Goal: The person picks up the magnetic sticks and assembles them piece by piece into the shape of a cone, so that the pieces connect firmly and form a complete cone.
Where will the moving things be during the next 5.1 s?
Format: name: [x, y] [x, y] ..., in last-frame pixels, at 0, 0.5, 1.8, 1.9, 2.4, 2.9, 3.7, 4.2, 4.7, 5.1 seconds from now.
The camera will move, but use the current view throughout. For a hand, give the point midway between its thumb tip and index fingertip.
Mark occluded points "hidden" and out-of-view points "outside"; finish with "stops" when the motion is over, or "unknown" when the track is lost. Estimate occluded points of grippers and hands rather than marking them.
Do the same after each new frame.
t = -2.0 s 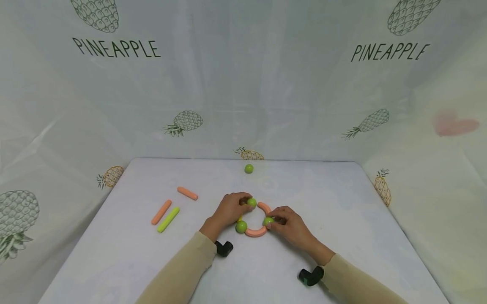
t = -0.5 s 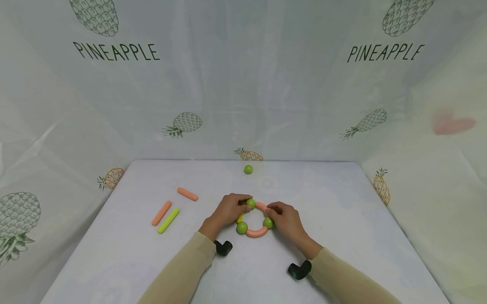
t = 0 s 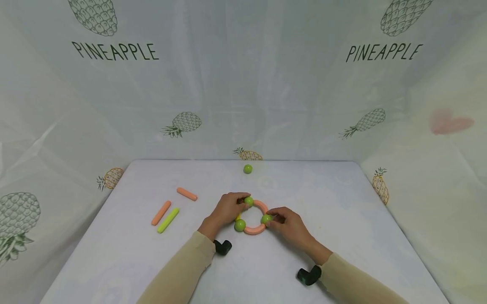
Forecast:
straight lime green magnetic stick: [168, 220] [168, 220] [169, 217] [170, 218] [182, 217] [193, 215] [194, 209] [202, 204] [213, 201] [228, 197]
left hand: [251, 202] [247, 202] [166, 220] [164, 221] [177, 222] [188, 219] [189, 215] [199, 211] [213, 205] [229, 201]

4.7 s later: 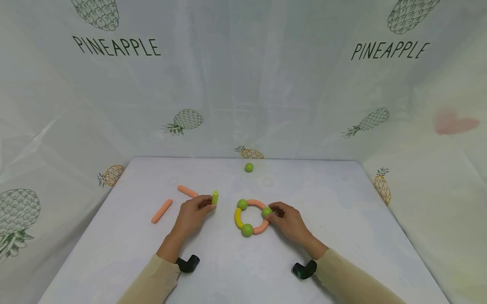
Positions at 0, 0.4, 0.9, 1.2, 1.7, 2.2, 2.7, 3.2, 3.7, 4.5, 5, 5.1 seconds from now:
straight lime green magnetic stick: [215, 199] [230, 195] [241, 194] [241, 196] [244, 192] [247, 189] [252, 187] stops
left hand: [214, 204] [231, 199] [241, 198] [242, 201] [241, 202] [241, 204] [227, 203] [190, 204] [162, 210] [159, 215] [159, 214] [159, 211]

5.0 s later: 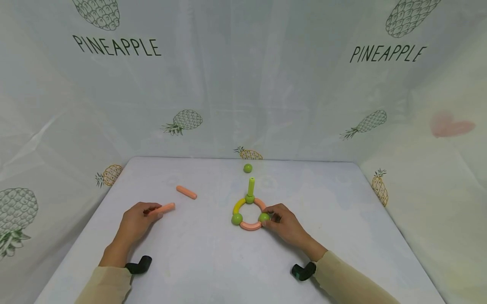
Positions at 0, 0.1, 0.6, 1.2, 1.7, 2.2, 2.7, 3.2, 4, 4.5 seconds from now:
straight lime green magnetic stick: [251, 187] [251, 187] [251, 187] [251, 187] [251, 187] [251, 187] [257, 188] [257, 188] [258, 188] [265, 190]
straight pink magnetic stick: [163, 209] [164, 207] [175, 200] [214, 199] [237, 201] [237, 205] [235, 203] [235, 202] [235, 201] [236, 196]
left hand: [158, 214] [158, 211] [172, 203] [216, 203] [238, 206] [239, 211] [237, 209] stops

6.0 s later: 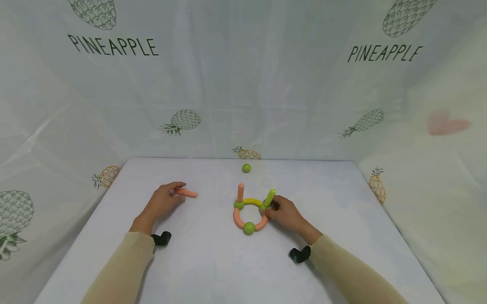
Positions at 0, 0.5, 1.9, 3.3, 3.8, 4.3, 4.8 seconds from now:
straight lime green magnetic stick: [270, 198] [270, 198] [267, 200] [268, 203] [266, 209] stops
straight pink magnetic stick: [186, 193] [189, 192] [215, 198] [241, 210] [237, 209] stops
left hand: [183, 193] [186, 194] [216, 202] [242, 223] [238, 222] [235, 221] [237, 218]
right hand: [266, 210] [265, 211] [265, 211] [265, 216] [263, 221] stops

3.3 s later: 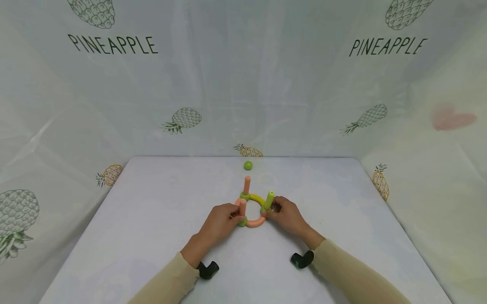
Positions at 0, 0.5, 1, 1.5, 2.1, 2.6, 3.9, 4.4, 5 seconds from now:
right hand: [267, 213] [265, 218] [263, 220] [264, 219] [271, 218] [273, 196] [250, 167] [248, 170] [254, 166]

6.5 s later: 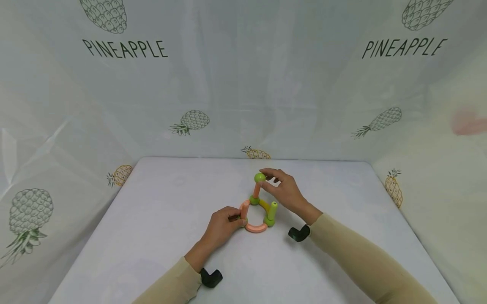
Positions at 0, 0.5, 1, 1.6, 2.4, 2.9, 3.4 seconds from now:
green magnetic ball: [259, 178] [258, 184] [256, 191] stops
left hand: [246, 221] [249, 217] [249, 217] [249, 217] [253, 193] [259, 195] [260, 197]
right hand: [260, 179] [259, 185] [256, 193] [256, 195] [278, 208] [271, 209] [264, 208]

